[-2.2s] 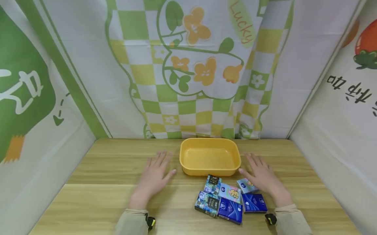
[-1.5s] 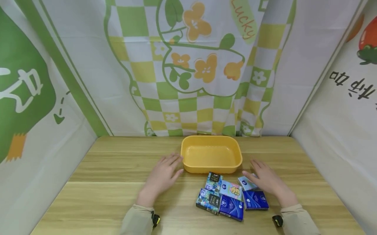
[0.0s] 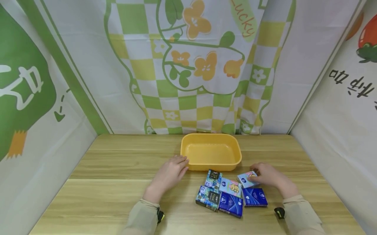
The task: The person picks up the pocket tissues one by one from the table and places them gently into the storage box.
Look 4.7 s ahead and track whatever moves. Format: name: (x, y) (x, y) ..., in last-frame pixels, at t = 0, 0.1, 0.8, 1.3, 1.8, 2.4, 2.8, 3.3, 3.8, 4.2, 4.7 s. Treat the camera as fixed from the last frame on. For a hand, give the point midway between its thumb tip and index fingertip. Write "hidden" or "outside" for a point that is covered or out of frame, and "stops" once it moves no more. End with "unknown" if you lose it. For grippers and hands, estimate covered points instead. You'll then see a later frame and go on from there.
light blue tissue pack: (248, 180) (248, 179) (249, 179) (249, 179) (249, 179) (249, 180) (249, 179) (250, 177) (252, 174) (251, 170) (249, 161)
right hand: (242, 173) (242, 173) (243, 174) (243, 174) (245, 173) (245, 175) (246, 172) (246, 170) (248, 167) (247, 161) (244, 153)

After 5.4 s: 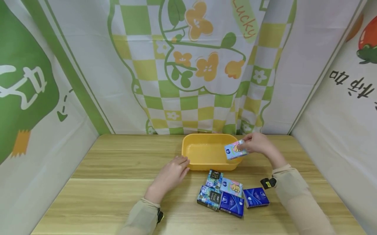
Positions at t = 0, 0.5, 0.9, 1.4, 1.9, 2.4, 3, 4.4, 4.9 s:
light blue tissue pack: (236, 150) (228, 146) (221, 144) (216, 143) (210, 144) (206, 143) (200, 144) (196, 146) (196, 147)
right hand: (233, 143) (225, 139) (219, 141) (213, 139) (207, 138) (204, 140) (199, 140) (196, 141) (195, 143)

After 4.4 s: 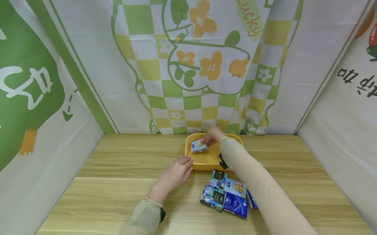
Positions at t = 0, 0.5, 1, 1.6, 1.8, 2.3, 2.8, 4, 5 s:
right hand: (199, 141) (199, 142) (199, 143) (199, 144) (199, 144) (198, 145) (199, 144) (202, 140) (208, 141)

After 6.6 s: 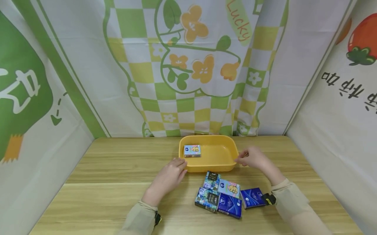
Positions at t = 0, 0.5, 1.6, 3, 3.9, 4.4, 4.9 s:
right hand: (231, 160) (241, 167) (252, 187) (249, 191) (251, 193) stops

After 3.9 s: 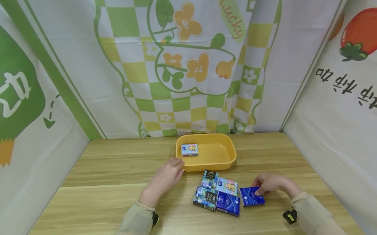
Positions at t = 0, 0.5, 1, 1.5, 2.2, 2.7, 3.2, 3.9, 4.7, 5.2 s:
dark blue tissue pack: (252, 196) (252, 196) (252, 195) (252, 189) (252, 181) (249, 175) (243, 167) (234, 156) (223, 149) (216, 148)
right hand: (248, 191) (249, 191) (248, 191) (249, 184) (249, 176) (246, 170) (240, 161) (231, 151) (220, 145) (214, 144)

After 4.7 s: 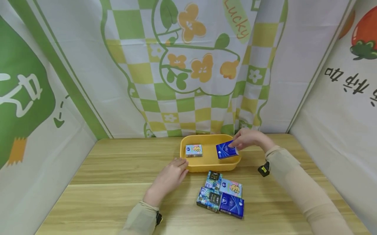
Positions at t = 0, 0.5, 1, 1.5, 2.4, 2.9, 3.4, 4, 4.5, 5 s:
dark blue tissue pack: (227, 149) (220, 148) (217, 148) (215, 148) (212, 148) stops
right hand: (224, 145) (218, 144) (214, 143) (213, 141) (210, 141) stops

